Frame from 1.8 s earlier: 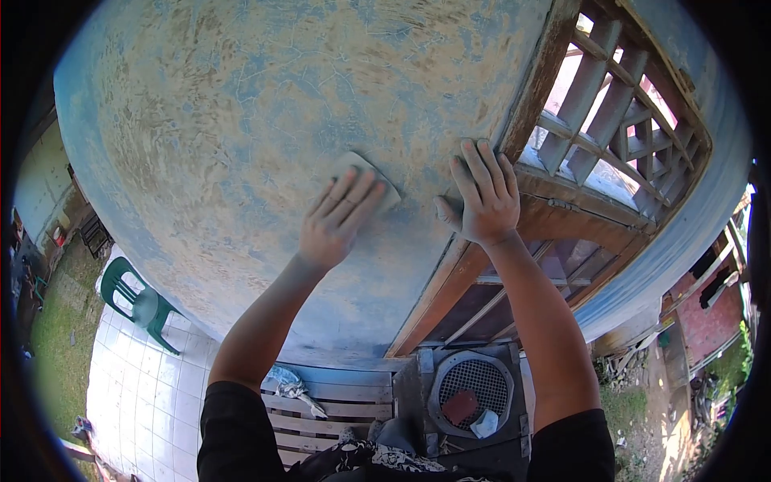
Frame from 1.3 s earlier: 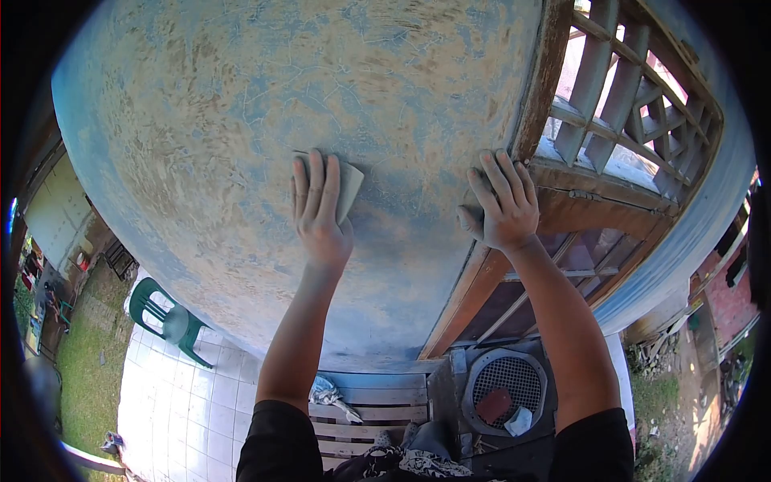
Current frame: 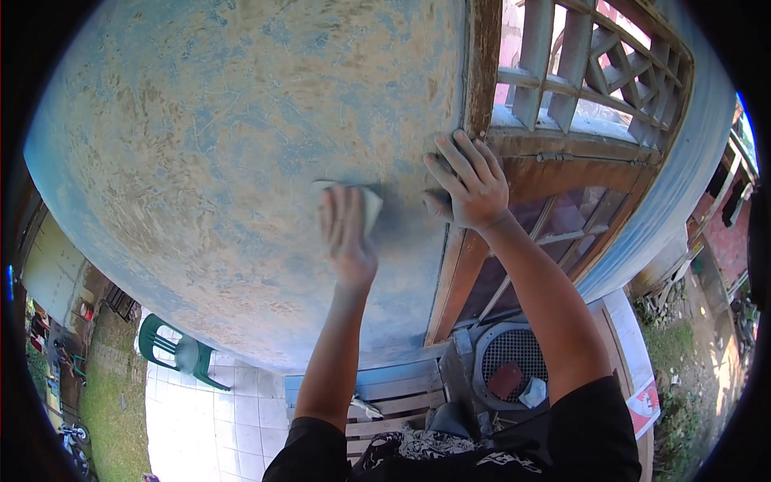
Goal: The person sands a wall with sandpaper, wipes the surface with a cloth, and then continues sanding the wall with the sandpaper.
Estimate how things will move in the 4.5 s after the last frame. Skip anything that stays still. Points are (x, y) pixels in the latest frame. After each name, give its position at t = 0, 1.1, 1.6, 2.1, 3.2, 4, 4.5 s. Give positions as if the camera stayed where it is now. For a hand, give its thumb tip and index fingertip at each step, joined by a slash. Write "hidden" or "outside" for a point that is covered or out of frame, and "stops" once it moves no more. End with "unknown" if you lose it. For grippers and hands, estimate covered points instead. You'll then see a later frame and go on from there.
folded pale sandpaper sheet: (351, 207) (263, 196) (283, 196) (356, 210) (299, 193) (331, 221) (356, 222)
left hand: (355, 213)/(358, 186) (284, 201)/(286, 179) (281, 205)/(284, 181) (335, 212)/(353, 194) (298, 206)/(307, 185) (324, 230)/(340, 212) (342, 233)/(363, 214)
right hand: (428, 186)/(426, 155) (405, 194)/(423, 159) (407, 194)/(422, 161) stops

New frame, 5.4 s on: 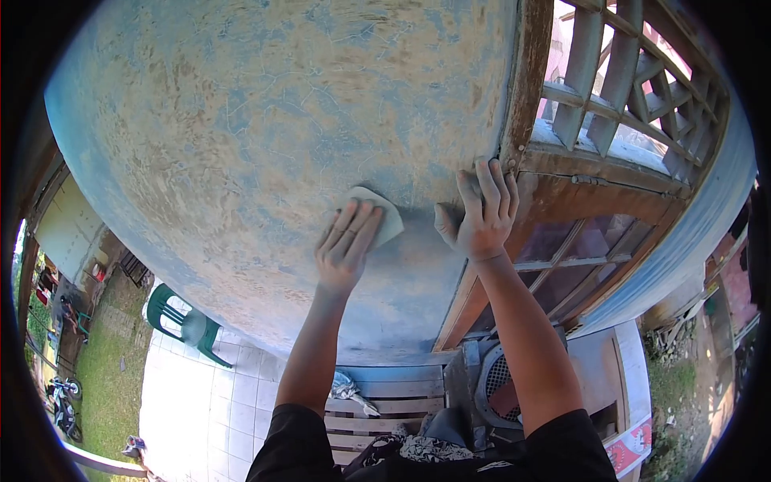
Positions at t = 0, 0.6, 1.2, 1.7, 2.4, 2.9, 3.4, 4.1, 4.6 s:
folded pale sandpaper sheet: (371, 217) (314, 190) (358, 196) (332, 188) (346, 198) (295, 177) (258, 207) (332, 225) (286, 230)
left hand: (358, 225)/(377, 209) (315, 203)/(317, 179) (349, 214)/(361, 192) (345, 205)/(337, 177) (341, 212)/(350, 190) (325, 193)/(328, 172) (279, 213)/(260, 196) (328, 241)/(328, 215) (285, 249)/(278, 224)
right hand: (441, 204)/(460, 173) (441, 204)/(460, 173) (440, 204)/(460, 171) (438, 205)/(460, 172) (439, 210)/(462, 178) (441, 208)/(462, 179) (442, 210)/(461, 179) (359, 220)/(323, 195) (315, 135)/(283, 93)

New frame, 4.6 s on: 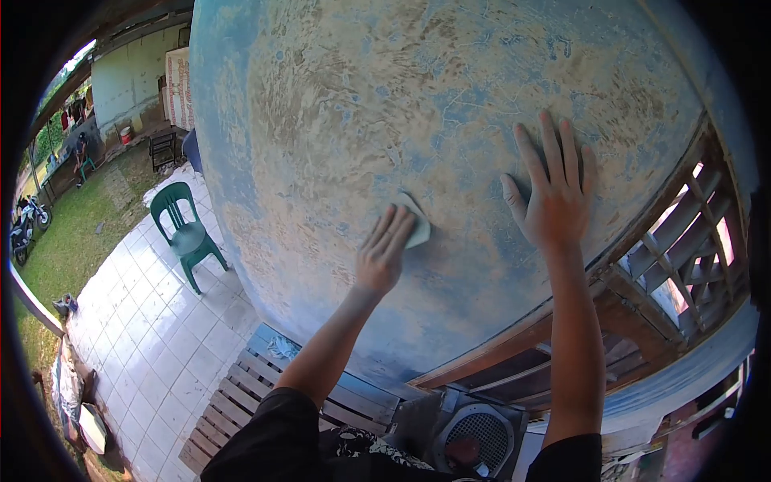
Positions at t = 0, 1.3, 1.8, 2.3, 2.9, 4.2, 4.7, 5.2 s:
folded pale sandpaper sheet: (408, 222) (361, 203) (372, 228) (388, 160) (405, 153) (407, 175) (410, 184) (416, 158)
left hand: (394, 236)/(407, 212) (363, 225)/(365, 197) (371, 245)/(373, 221) (403, 180)/(390, 151) (416, 176)/(419, 149) (414, 200)/(414, 175) (417, 198)/(418, 172) (421, 177)/(424, 150)
right hand: (510, 173)/(518, 129) (474, 193)/(502, 154) (461, 203)/(495, 167) (465, 201)/(494, 166) (465, 201)/(490, 170) stops

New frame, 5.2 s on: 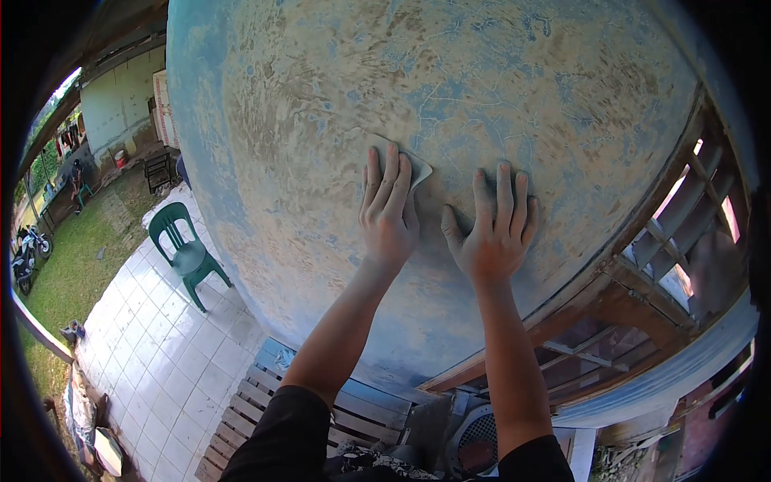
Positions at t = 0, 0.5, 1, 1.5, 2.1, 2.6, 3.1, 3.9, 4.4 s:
folded pale sandpaper sheet: (396, 163) (398, 143) (396, 149) (394, 179) (403, 184) (410, 156) (406, 157) (393, 150) (394, 139)
left hand: (404, 182)/(404, 153) (408, 163)/(402, 132) (406, 174)/(403, 147) (401, 200)/(400, 174) (411, 203)/(412, 178) (413, 176)/(417, 151) (410, 179)/(414, 156) (394, 174)/(402, 146) (386, 167)/(401, 137)

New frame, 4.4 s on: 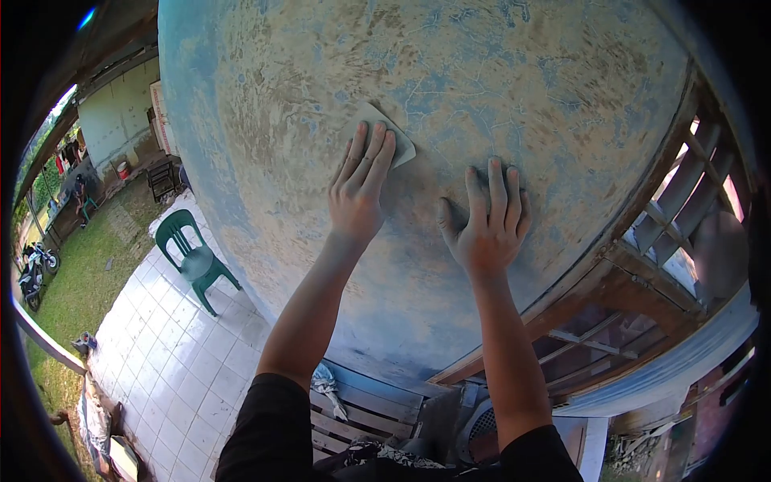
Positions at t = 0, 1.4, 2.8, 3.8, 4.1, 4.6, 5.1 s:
folded pale sandpaper sheet: (383, 135) (390, 126) (390, 149) (391, 187) (386, 131) (387, 141) (382, 116)
left hand: (377, 163)/(389, 133) (392, 153)/(397, 124) (390, 174)/(396, 148) (389, 199)/(394, 175) (391, 155)/(391, 127) (387, 167)/(393, 139) (385, 145)/(387, 120)

